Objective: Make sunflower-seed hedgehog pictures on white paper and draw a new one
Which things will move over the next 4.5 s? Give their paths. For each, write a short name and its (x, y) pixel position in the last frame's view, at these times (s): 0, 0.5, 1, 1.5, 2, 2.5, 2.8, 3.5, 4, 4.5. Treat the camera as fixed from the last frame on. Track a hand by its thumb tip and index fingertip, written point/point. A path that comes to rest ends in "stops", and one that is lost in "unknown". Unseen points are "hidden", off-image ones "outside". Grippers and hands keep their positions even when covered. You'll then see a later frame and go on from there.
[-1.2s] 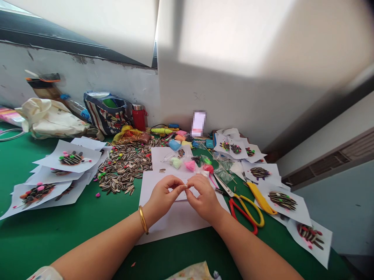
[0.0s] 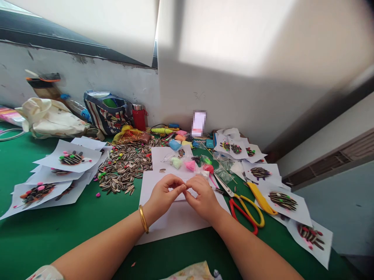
small white clay piece: (185, 184) (185, 184) (184, 184) (184, 185) hidden hidden hidden (181, 191) (176, 191) (176, 191)
left hand: (186, 186)/(184, 187) (187, 187)/(184, 187) (185, 184)/(183, 187) (185, 186)/(184, 175) (187, 187)/(187, 179) (187, 187)/(186, 179) (187, 187)/(185, 178) (176, 178)/(176, 173) (167, 192)/(174, 192) (170, 194)/(177, 193)
right hand: (185, 190)/(184, 192) (185, 191)/(184, 194) (186, 189)/(185, 187) (186, 191)/(182, 178) (182, 193)/(185, 191) (183, 192)/(183, 190) (183, 192)/(182, 190) (184, 189)/(185, 191) (178, 188)/(178, 189) (183, 187)/(179, 187)

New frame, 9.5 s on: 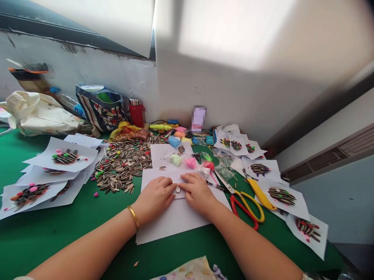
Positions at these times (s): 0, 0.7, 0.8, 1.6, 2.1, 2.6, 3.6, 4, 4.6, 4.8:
right hand: (188, 191)/(177, 185) (187, 194)/(177, 190) (188, 192)/(178, 189) (189, 194)/(178, 190) (192, 193)/(181, 190) (188, 195)/(178, 194) (189, 194)/(178, 190) (189, 198)/(177, 194) (192, 200)/(179, 198) (192, 201)/(177, 197)

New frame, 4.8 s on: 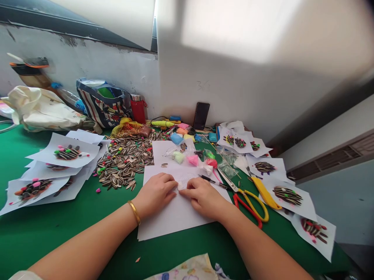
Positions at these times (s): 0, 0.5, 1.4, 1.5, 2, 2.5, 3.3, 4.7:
right hand: (194, 198)/(179, 194) (195, 192)/(182, 190) (191, 195)/(178, 191) (190, 196)/(177, 191) (190, 196)/(176, 189) (189, 196)/(176, 187) (189, 199)/(174, 191) (193, 191)/(182, 188)

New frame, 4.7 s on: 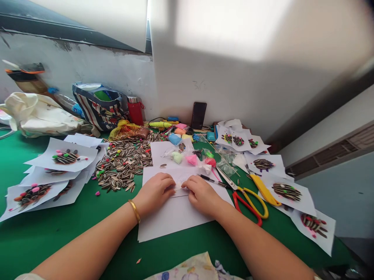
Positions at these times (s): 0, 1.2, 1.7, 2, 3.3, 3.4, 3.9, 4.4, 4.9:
right hand: (192, 191)/(181, 188) (191, 191)/(179, 186) (189, 196)/(175, 191) (190, 190)/(176, 179) (196, 159)/(188, 147) (193, 175)/(185, 167) (191, 188)/(181, 181) (201, 178)/(199, 179) (216, 172)/(215, 172)

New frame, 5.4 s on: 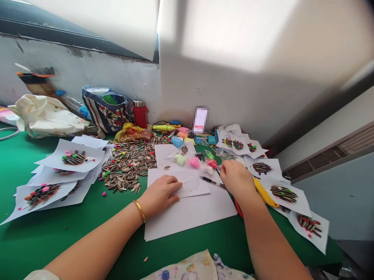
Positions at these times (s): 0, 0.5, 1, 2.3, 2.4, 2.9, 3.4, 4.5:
thin pink sculpting tool: (219, 169) (186, 180) (185, 182) (187, 182) (186, 181) (188, 180) (190, 179) (192, 173)
right hand: (224, 169)/(223, 171) (192, 178)/(189, 179) (194, 180)/(189, 181) (193, 179)/(190, 181) (193, 178)/(189, 181) (194, 177)/(191, 179) (195, 176)/(193, 178) (199, 174)/(197, 177)

